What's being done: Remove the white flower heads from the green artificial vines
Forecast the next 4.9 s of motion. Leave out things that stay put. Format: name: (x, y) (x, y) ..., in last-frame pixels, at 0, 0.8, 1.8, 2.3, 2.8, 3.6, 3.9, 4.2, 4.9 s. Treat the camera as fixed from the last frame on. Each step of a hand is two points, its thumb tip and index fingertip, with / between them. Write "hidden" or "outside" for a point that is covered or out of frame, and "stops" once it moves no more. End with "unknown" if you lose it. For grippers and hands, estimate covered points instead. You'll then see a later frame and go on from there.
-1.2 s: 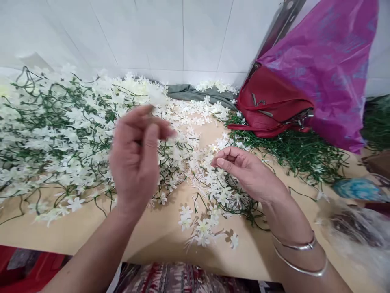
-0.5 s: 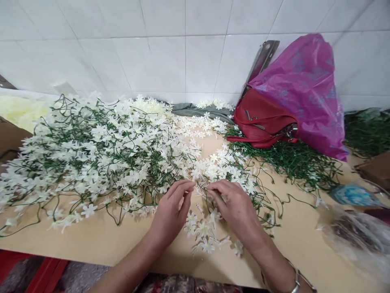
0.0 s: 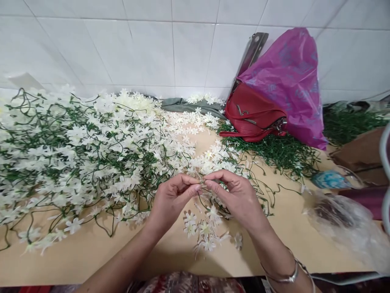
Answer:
green vine sprig with white flowers: (200, 182) (189, 195) (192, 182) (195, 177) (192, 180) (196, 178) (198, 177) (200, 175) (204, 177)
left hand: (199, 186)/(198, 186) (191, 192)/(192, 198) (188, 174)/(187, 181) (190, 170)/(189, 174) (184, 173)/(182, 178) (193, 168)/(189, 174) (196, 168)/(193, 172) (196, 166)/(192, 172) (203, 172)/(202, 175)
right hand: (207, 181)/(205, 181) (197, 172)/(194, 170) (207, 170)/(207, 173) (214, 169)/(212, 167) (205, 174)/(202, 173) (208, 167)/(209, 164) (209, 170)/(210, 168) (209, 172)/(207, 170) (208, 173)/(207, 174)

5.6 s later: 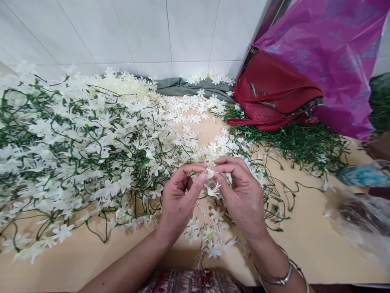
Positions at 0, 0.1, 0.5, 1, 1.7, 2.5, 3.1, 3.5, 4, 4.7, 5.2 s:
green vine sprig with white flowers: (211, 184) (208, 177) (211, 178) (212, 179) (211, 182) (208, 185) (74, 93) hidden hidden hidden hidden
left hand: (205, 174)/(205, 173) (199, 172)/(202, 170) (203, 177)/(205, 168) (206, 177)/(207, 176) (207, 182)/(207, 182) (206, 183)/(205, 187) (142, 155)/(98, 125) (171, 162)/(169, 148) (212, 172)/(216, 169) (215, 163)/(215, 157) (221, 167)/(217, 163)
right hand: (215, 172)/(212, 172) (216, 171)/(216, 172) (219, 170)/(220, 168) (218, 176)/(218, 176) (212, 178)/(213, 178) (206, 179)/(209, 181) (228, 166)/(229, 164) (213, 173)/(210, 176) (232, 165)/(231, 169) (235, 164)/(226, 161) (218, 170)/(217, 169)

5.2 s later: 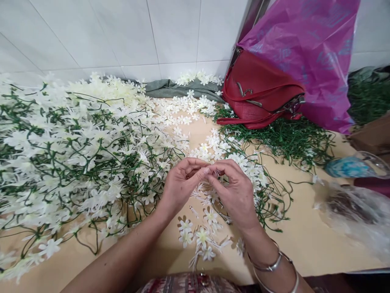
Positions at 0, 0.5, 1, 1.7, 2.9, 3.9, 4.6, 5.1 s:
white flower head: (210, 169) (206, 170) (210, 171) (204, 170) (209, 170) (202, 163) (209, 171) (212, 167)
left hand: (210, 169)/(207, 165) (206, 175)/(209, 167) (208, 172)/(210, 168) (210, 172)/(207, 169) (207, 171)/(208, 170) (201, 163)/(199, 165) (209, 171)/(209, 172) (210, 173)/(213, 170)
right hand: (208, 172)/(207, 171) (212, 171)/(211, 175) (212, 170)/(213, 174) (213, 173)/(210, 175) (212, 169)/(214, 173) (213, 172)/(212, 171) (212, 171)/(217, 173) (216, 169)/(215, 170)

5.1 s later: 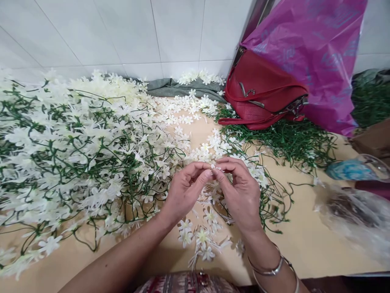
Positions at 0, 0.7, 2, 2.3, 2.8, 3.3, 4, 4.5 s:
white flower head: (213, 167) (222, 170) (227, 164) (226, 164) (239, 161) (262, 254) (228, 199) (241, 204)
small cluster of loose white flowers and stamens: (202, 235) (202, 235) (202, 235) (202, 235) (202, 235) (203, 232) (199, 188) (203, 185)
left hand: (211, 173)/(214, 170) (209, 166)/(215, 159) (213, 146)/(210, 145) (212, 155)/(210, 149) (202, 163)/(209, 160) outside (217, 215)/(222, 212) (223, 266)/(220, 262)
right hand: (217, 169)/(216, 170) (226, 168)/(226, 172) (227, 164)/(228, 169) (226, 165)/(226, 167) (240, 160)/(242, 163) (259, 246)/(263, 254) (230, 201)/(232, 203) (240, 205)/(239, 205)

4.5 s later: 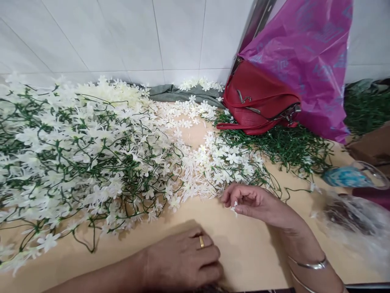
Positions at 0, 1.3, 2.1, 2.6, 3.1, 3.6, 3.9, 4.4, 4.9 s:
white flower head: (235, 207) (243, 234) (226, 180) (224, 164) (212, 174) (196, 186) (205, 176) (213, 177) (208, 180)
thin green vine sprig: hidden (224, 168) (203, 171) (199, 172) (195, 173) (190, 175) (199, 187) (194, 192) (195, 192)
left hand: (216, 269)/(213, 266) (222, 170)/(220, 170) (199, 174)/(198, 177) (185, 175)/(194, 162) (198, 171)/(197, 167) (188, 171)/(194, 162) (199, 177)/(205, 174) (199, 175)/(198, 184) (200, 178)/(200, 186)
right hand: (233, 207)/(233, 208) (247, 243)/(244, 239) (224, 180)/(227, 183) (222, 166)/(225, 168) (197, 189)/(191, 196) (201, 186)/(198, 189) (208, 176)/(209, 178) (213, 174)/(214, 177) (207, 179)/(208, 182)

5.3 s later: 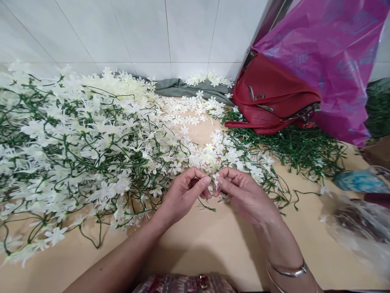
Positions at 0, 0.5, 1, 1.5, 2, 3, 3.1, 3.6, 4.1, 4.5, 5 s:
white flower head: (216, 179) (211, 175) (211, 175) (211, 177) (207, 168) (206, 171) hidden hidden hidden hidden hidden
thin green vine sprig: (208, 194) (205, 192) (207, 190) (208, 189) (205, 183) (205, 181) (204, 179) (205, 175) (207, 176) (211, 180) (210, 177)
left hand: (212, 178)/(208, 187) (210, 176)/(206, 186) (209, 174)/(206, 185) (208, 175)/(206, 186) (204, 169)/(201, 169) (202, 173)/(200, 171) (199, 172)/(197, 166) (199, 170)/(198, 171) (202, 172)/(200, 174) (203, 172)/(206, 171) (202, 170)/(204, 170)
right hand: (216, 178)/(217, 183) (210, 175)/(213, 182) (213, 172)/(212, 177) (212, 176)/(214, 179) (221, 169)/(221, 169) (220, 173)/(217, 175) (224, 179)/(220, 183) (226, 193)/(219, 196) (217, 197)/(211, 202) (232, 190)/(230, 192) (219, 175)/(223, 174)

